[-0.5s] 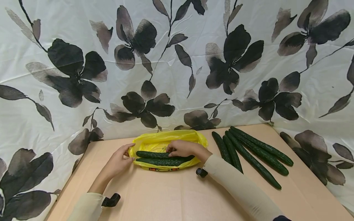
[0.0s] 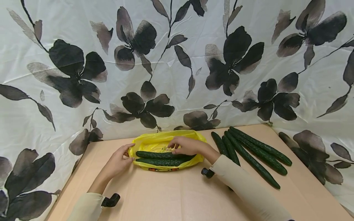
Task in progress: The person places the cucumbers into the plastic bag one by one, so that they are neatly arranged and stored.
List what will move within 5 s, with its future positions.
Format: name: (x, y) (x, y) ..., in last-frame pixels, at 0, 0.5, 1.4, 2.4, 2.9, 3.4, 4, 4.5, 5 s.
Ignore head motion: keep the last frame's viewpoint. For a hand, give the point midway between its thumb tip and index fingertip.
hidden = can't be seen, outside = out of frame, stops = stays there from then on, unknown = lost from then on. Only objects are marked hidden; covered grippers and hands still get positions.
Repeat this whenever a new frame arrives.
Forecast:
dark green cucumber: (223, 152) (223, 152) (223, 152) (223, 152) (223, 152) (226, 159) (225, 159) (224, 162) (222, 166)
right hand: (169, 151) (179, 147) (204, 144) (220, 148) (220, 148) (219, 148) (218, 147) (215, 152) (213, 159)

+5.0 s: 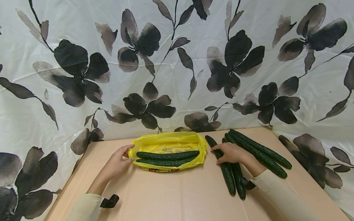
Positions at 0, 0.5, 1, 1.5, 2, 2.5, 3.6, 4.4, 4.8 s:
dark green cucumber: (223, 165) (225, 162) (226, 156) (226, 153) (224, 153) (221, 150) (220, 153) (218, 153) (214, 151)
right hand: (213, 157) (215, 152) (218, 144) (221, 146) (217, 143) (216, 138) (216, 138) (212, 139) (210, 138)

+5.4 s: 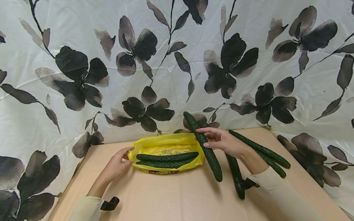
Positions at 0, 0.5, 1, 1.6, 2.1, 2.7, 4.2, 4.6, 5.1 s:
dark green cucumber: (206, 146) (200, 142) (194, 138) (187, 135) (182, 134) (174, 135) (165, 142) (165, 145) (167, 147)
right hand: (200, 138) (195, 137) (189, 135) (182, 135) (177, 135) (172, 138) (164, 146) (165, 149) (168, 151)

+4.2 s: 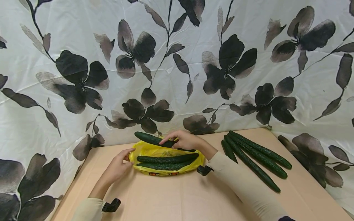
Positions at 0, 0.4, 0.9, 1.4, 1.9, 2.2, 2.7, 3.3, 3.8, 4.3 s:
dark green cucumber: (165, 143) (165, 145) (167, 147) (167, 151) (167, 153) stops
right hand: (165, 147) (165, 150) (168, 151) (166, 155) (166, 156) (166, 156) (166, 155) (165, 154) (165, 152) (171, 149)

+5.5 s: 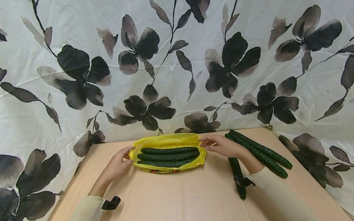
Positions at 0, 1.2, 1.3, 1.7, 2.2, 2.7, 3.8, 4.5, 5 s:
right hand: (201, 145) (222, 151) (224, 152) (228, 153) (230, 153) (231, 154) (227, 157) (228, 159) (224, 160)

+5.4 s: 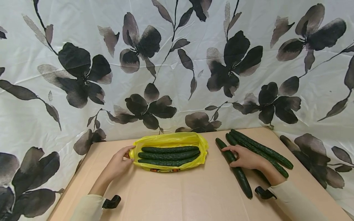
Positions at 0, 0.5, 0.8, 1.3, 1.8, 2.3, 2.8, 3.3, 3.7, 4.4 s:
dark green cucumber: (235, 168) (234, 161) (233, 158) (230, 158) (226, 154) (225, 152) (219, 151) (213, 152) (207, 151) (196, 145)
right hand: (226, 158) (226, 151) (225, 147) (225, 152) (221, 150) (218, 145) (210, 147) (205, 149) (200, 148) (190, 147)

